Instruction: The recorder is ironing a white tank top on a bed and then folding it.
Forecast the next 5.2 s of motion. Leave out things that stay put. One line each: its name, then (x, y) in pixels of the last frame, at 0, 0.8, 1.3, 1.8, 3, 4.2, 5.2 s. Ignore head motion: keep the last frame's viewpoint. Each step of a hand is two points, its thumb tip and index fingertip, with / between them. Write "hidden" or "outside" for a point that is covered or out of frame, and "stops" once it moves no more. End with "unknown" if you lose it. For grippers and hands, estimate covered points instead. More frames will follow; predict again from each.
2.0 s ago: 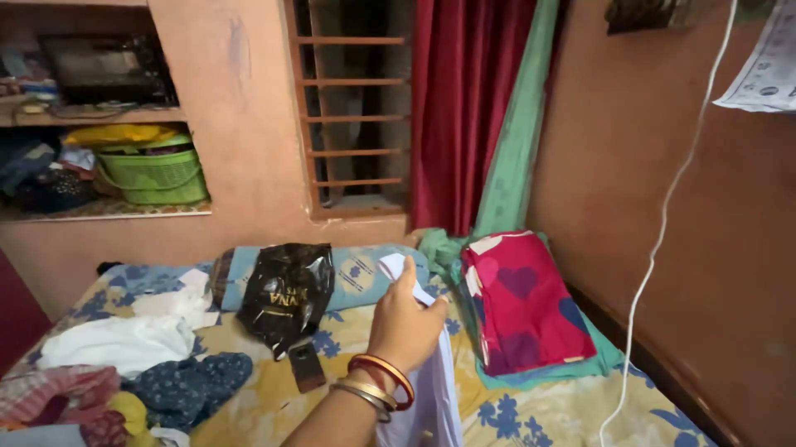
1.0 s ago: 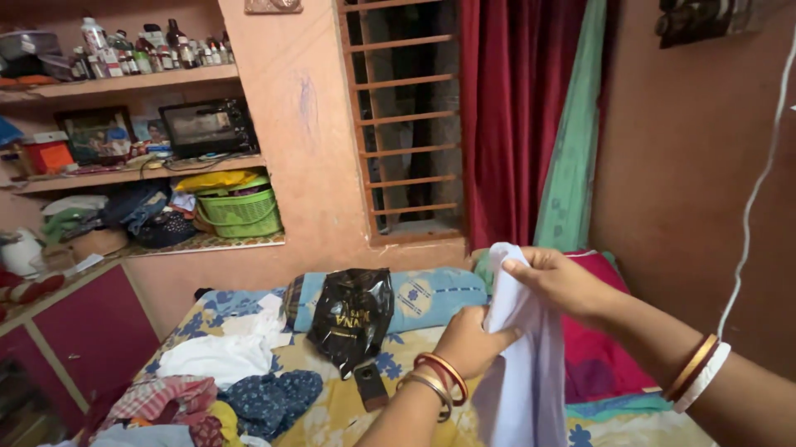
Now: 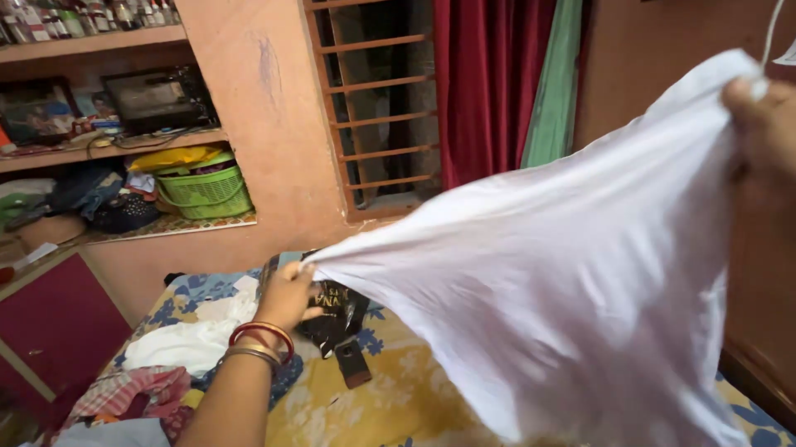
white tank top: (578, 279) (460, 274) outside outside outside (494, 445) (494, 445)
green and white iron: hidden hidden outside outside outside outside (669, 441)
left hand: (328, 277)/(331, 283) (312, 303)/(304, 280) outside unknown
right hand: (711, 115)/(705, 119) (669, 221)/(652, 222) outside outside outside outside (663, 435)/(696, 444)

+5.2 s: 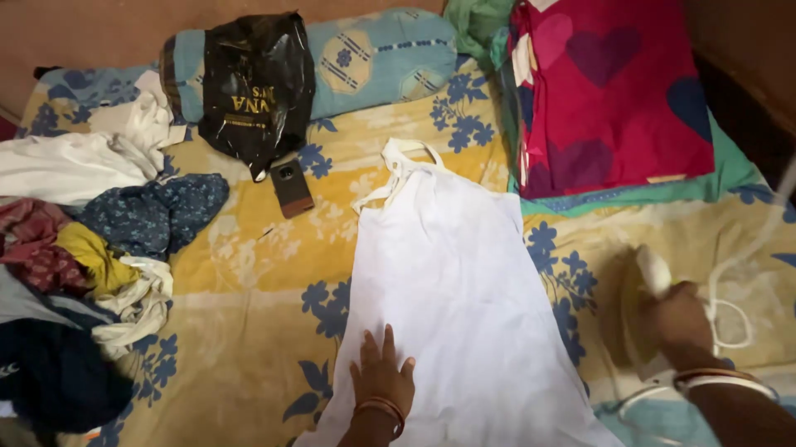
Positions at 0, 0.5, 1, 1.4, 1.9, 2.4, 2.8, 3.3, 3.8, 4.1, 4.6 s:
green and white iron: (652, 313) (562, 268) (590, 310) (438, 333) (346, 285) (306, 313) (304, 342) (267, 349) (267, 403) outside (426, 355)
left hand: (412, 358)/(385, 325) (426, 356)/(394, 320) (426, 388)/(390, 341) (374, 422)/(336, 377) (357, 425)/(317, 378) (349, 420)/(311, 377) (346, 420)/(307, 375) (341, 412)/(299, 374) (281, 389)/(280, 371) (295, 367)/(297, 346) (401, 403)/(383, 361)
right hand: (633, 288)/(667, 296) (568, 262)/(594, 269) (597, 301)/(609, 293) (470, 324)/(499, 308) (401, 267)/(427, 260) (383, 304)/(409, 298) (377, 335)/(396, 316) (343, 338)/(364, 324) (339, 394)/(356, 370) outside/(385, 434) (466, 335)/(487, 325)

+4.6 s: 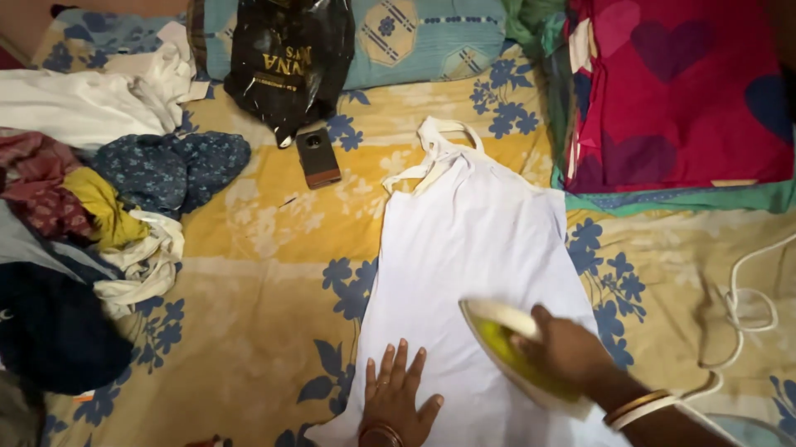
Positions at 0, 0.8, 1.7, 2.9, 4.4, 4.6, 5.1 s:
green and white iron: (520, 353) (522, 371) (529, 364) (530, 361) (563, 256) (564, 303) (513, 259)
left hand: (439, 395)/(419, 349) (449, 414)/(413, 339) (452, 401)/(416, 328) (446, 384)/(413, 323) (439, 369)/(410, 319) stops
right hand: (516, 333)/(537, 324) (532, 383)/(535, 374) (529, 355)/(558, 360) (516, 350)/(533, 335) (549, 232)/(568, 235) (548, 285)/(560, 279) (496, 232)/(520, 236)

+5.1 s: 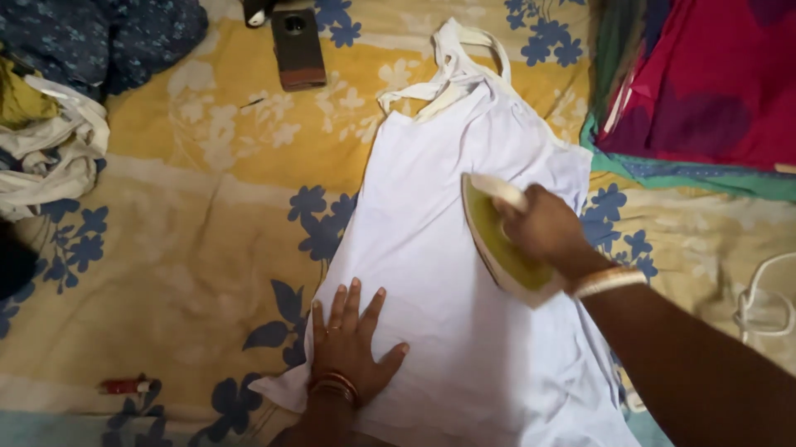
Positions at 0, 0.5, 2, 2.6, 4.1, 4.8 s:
green and white iron: (510, 238) (512, 315) (536, 305) (523, 258) (454, 275) (406, 357)
left hand: (404, 346)/(379, 285) (402, 343)/(375, 285) (399, 344)/(378, 288) (402, 344)/(380, 286) (388, 336)/(366, 281) (306, 347)/(291, 310)
right hand: (498, 204)/(524, 212) (494, 285)/(521, 294) (547, 286)/(548, 271) (515, 215)/(533, 253) (440, 253)/(469, 247) (396, 361)/(410, 333)

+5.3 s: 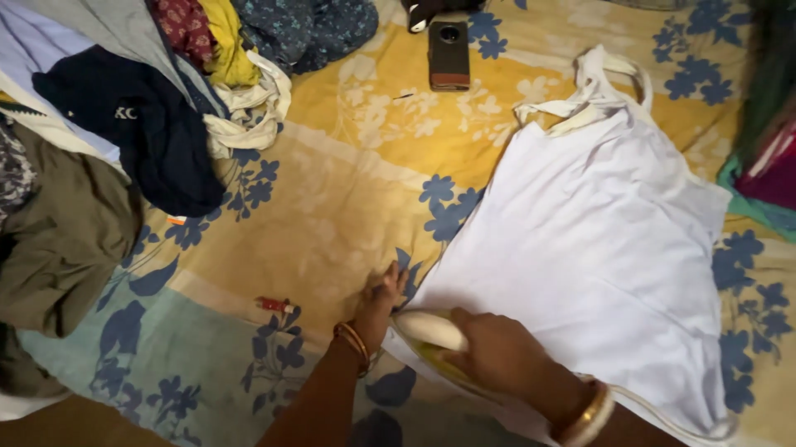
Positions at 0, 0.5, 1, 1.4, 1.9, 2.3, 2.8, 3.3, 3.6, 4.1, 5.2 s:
green and white iron: (445, 350) (675, 412) (685, 440) (670, 439) (692, 416) (613, 303) (576, 198) (555, 229) (553, 221) (661, 229) (690, 257)
left hand: (404, 299)/(400, 270) (546, 332)/(536, 281) (577, 373)/(570, 309) (560, 368)/(554, 308) (559, 365)/(551, 305) (522, 293)/(510, 240) (513, 282)/(498, 233) (504, 288)/(491, 238) (506, 283)/(493, 234) (506, 284)/(492, 236) (513, 270)/(502, 222)
right hand: (443, 361)/(455, 332) (675, 407)/(697, 394) (688, 441)/(686, 403) outside/(666, 411) (717, 436)/(721, 412) (609, 290)/(637, 293) (564, 174)/(593, 179) (554, 224)/(577, 224) (549, 212)/(569, 206) (652, 212)/(690, 218) (686, 238)/(686, 235)

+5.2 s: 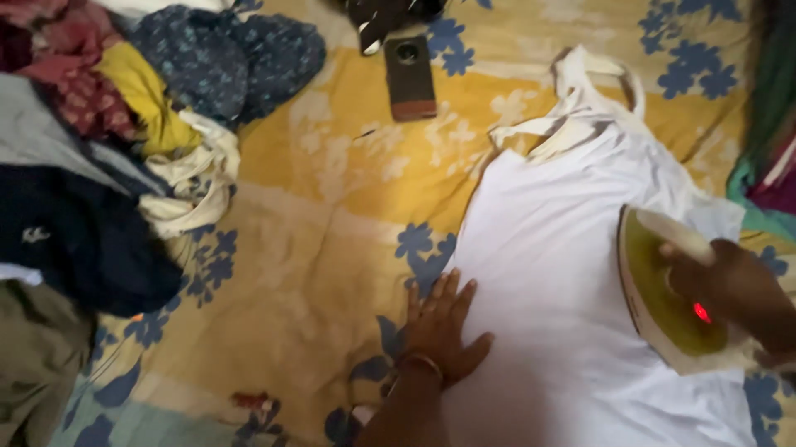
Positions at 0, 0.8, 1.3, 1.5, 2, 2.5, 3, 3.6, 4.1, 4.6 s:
green and white iron: (678, 291) (595, 285) (641, 321) (659, 335) (719, 357) (731, 278) (604, 335) (560, 298) (563, 297) (554, 313)
left hand: (488, 339)/(468, 282) (489, 332)/(470, 276) (491, 332)/(471, 277) (492, 334)/(471, 278) (492, 339)/(473, 282) (492, 337)/(474, 278) (485, 330)/(464, 274) (478, 343)/(462, 286) (472, 337)/(452, 282) (465, 338)/(441, 284)
right hand: (671, 271)/(670, 264) (581, 255)/(618, 263) unknown

